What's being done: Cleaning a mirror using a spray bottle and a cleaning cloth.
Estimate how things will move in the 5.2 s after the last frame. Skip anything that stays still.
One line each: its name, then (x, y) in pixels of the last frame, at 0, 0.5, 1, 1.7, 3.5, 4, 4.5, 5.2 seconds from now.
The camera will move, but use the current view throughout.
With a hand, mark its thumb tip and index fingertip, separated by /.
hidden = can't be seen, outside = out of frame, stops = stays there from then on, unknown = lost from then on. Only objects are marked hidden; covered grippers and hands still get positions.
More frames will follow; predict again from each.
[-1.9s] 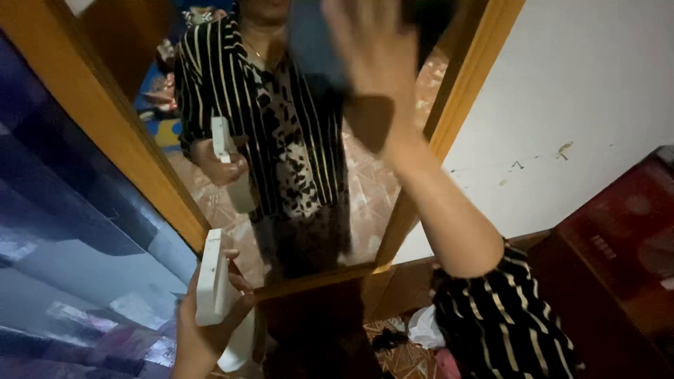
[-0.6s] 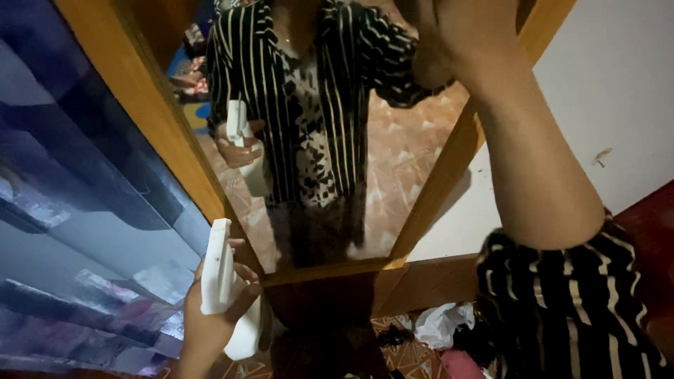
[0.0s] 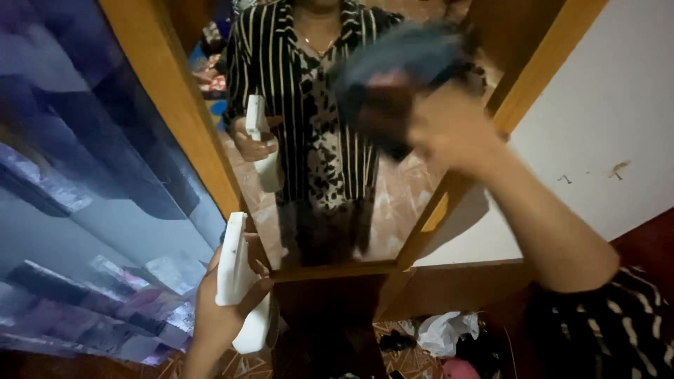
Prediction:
white spray bottle: (244, 286) (252, 285) (250, 287) (250, 287) (257, 279) (252, 279) (259, 280) (259, 280)
dark blue-gray cleaning cloth: (398, 84) (371, 132) (440, 58) (449, 117) outside hidden hidden (497, 43)
left hand: (272, 283)/(250, 237) (283, 281)/(257, 229) (280, 283)/(261, 239) (279, 285)/(263, 241) (286, 273)/(265, 226) (278, 276)/(262, 240) (284, 274)/(271, 236) (288, 278)/(271, 235)
right hand: (389, 124)/(390, 108) (367, 168)/(343, 162) (418, 99)/(413, 33) (417, 159)/(410, 122) (414, 9)/outside unknown

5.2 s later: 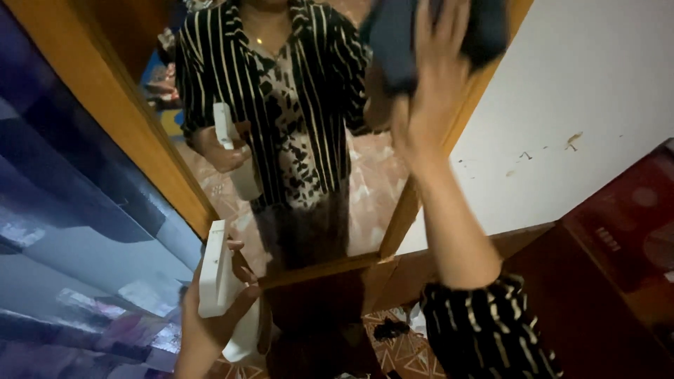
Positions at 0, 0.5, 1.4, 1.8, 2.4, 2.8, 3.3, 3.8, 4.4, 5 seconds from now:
white spray bottle: (229, 295) (225, 297) (207, 303) (206, 302) (196, 310) (194, 311) (195, 314) (192, 316) (209, 309) (226, 300)
dark blue-gray cleaning cloth: (437, 37) (339, 149) (346, 24) (230, 41) (214, 58) (200, 71) (191, 60) (322, 35) (340, 138) (405, 145)
left hand: (259, 288)/(237, 247) (256, 291)/(234, 251) (242, 294)/(210, 250) (241, 291)/(209, 248) (231, 297)/(200, 254) (227, 302)/(197, 257) (226, 307)/(202, 278) (221, 304)/(194, 265) (243, 302)/(203, 249) (258, 294)/(235, 250)
right hand: (401, 92)/(422, 22) (355, 172)/(336, 154) (340, 76)/(334, 47) (269, 100)/(220, 88) outside/(243, 5) (214, 116)/(161, 95) (203, 122)/(166, 101) (332, 93)/(277, 65) (363, 169)/(325, 166) (375, 176)/(381, 144)

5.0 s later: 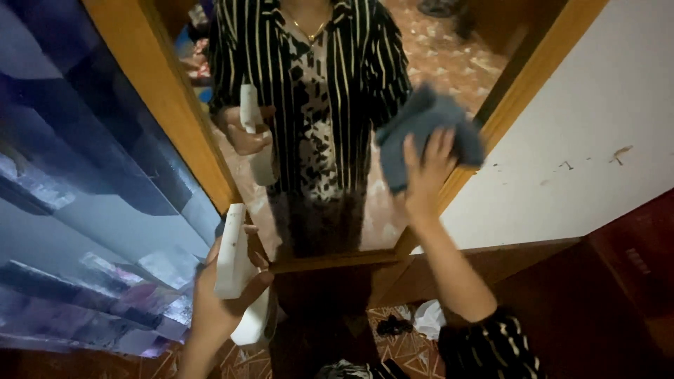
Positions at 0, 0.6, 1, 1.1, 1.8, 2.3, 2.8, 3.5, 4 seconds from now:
white spray bottle: (241, 278) (244, 276) (230, 277) (230, 277) (221, 283) (228, 282) (239, 276) (244, 282) (245, 291)
dark blue-gray cleaning cloth: (430, 137) (427, 72) (374, 156) (384, 114) (416, 144) (408, 201) (448, 105) (418, 114) (372, 201)
left hand: (272, 275)/(252, 230) (272, 274)/(255, 229) (261, 272)/(236, 228) (261, 274)/(237, 230) (256, 274)/(229, 234) (262, 277)/(240, 236) (269, 272)/(250, 235) (275, 279)/(258, 245) (278, 288)/(258, 243)
right hand: (396, 167)/(406, 134) (385, 119)/(398, 73) (366, 189)/(344, 172) (362, 167)/(339, 136) (391, 179)/(385, 151) (402, 204)/(422, 194) (401, 149)/(430, 101) (376, 151)/(388, 112) (365, 227)/(369, 199)

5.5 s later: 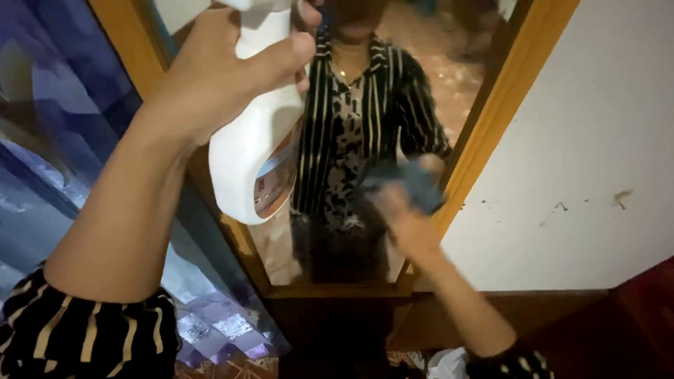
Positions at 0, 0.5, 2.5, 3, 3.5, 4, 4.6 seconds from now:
white spray bottle: (258, 116) (260, 122) (234, 277) (202, 278) (200, 282) stops
dark blue-gray cleaning cloth: (400, 187) (365, 238) hidden (395, 59) (299, 132) (283, 49) (212, 54)
left hand: (307, 46)/(308, 20) (323, 71)/(327, 50) (266, 279)/(259, 226) (230, 276)/(219, 228) (231, 281)/(218, 230) (232, 282)/(220, 229) (234, 280)/(214, 237)
right hand: (389, 214)/(388, 190) (354, 259)/(345, 239) unknown

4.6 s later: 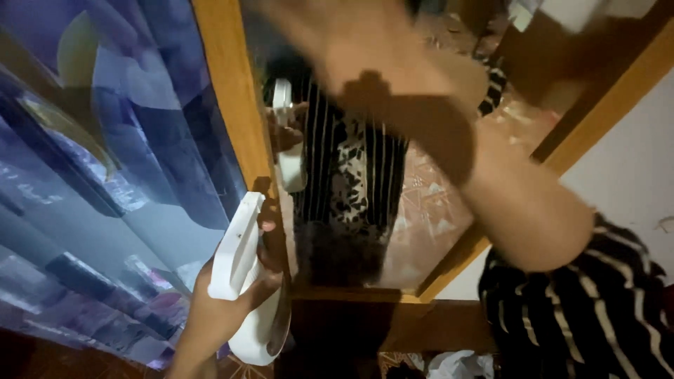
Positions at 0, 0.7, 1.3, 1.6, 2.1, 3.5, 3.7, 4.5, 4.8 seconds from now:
white spray bottle: (251, 283) (288, 281) (299, 281) (298, 284) (285, 286) (277, 291) (272, 293) (269, 296) (269, 299)
dark blue-gray cleaning cloth: (279, 42) (560, 55) (494, 167) (437, 243) (428, 192) (394, 194) (355, 226) (320, 230) (357, 253)
left hand: (280, 278)/(258, 233) (315, 282)/(306, 226) (322, 282)/(312, 215) (321, 284)/(315, 234) (310, 288)/(300, 240) (300, 291)/(289, 247) (296, 291)/(283, 245) (293, 292)/(282, 250) (292, 293)/(278, 248)
right hand: (342, 25)/(321, 18) (573, 64)/(574, 26) (462, 197)/(476, 166) (420, 266)/(423, 236) (399, 216)/(406, 189) (384, 232)/(360, 201) (352, 254)/(332, 234) (315, 266)/(299, 244) (356, 266)/(354, 247)

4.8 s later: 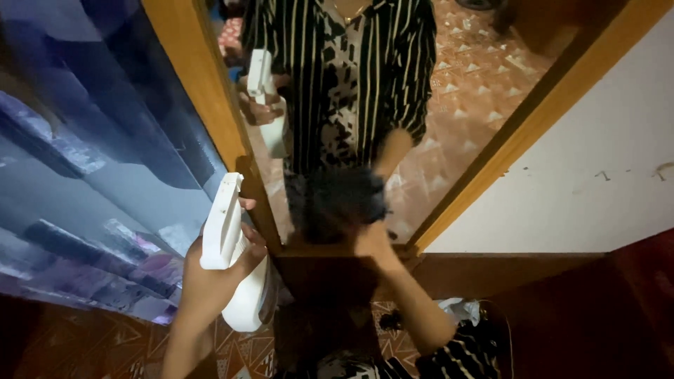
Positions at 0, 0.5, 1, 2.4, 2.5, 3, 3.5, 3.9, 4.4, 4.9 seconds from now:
white spray bottle: (237, 256) (253, 251) (262, 252) (259, 255) (258, 255) (253, 255) (235, 259) (228, 260) (224, 265) (230, 263)
dark blue-gray cleaning cloth: (339, 203) (410, 192) (453, 146) (421, 150) (434, 120) (352, 210) (344, 133) (312, 211) (303, 163) (325, 236)
left hand: (262, 248)/(244, 201) (279, 248)/(267, 202) (288, 252)/(281, 212) (286, 254)/(274, 212) (285, 254)/(273, 212) (281, 253)/(266, 210) (264, 252)/(245, 213) (255, 252)/(236, 214) (251, 260)/(231, 216) (259, 259)/(237, 217)
right hand: (339, 217)/(336, 197) (388, 220)/(390, 188) (420, 179)/(437, 141) (394, 168)/(410, 141) (398, 153)/(417, 114) (343, 212)/(330, 197) (331, 169)/(303, 141) (308, 237)/(298, 226) (290, 203)/(268, 174) (326, 257)/(310, 244)

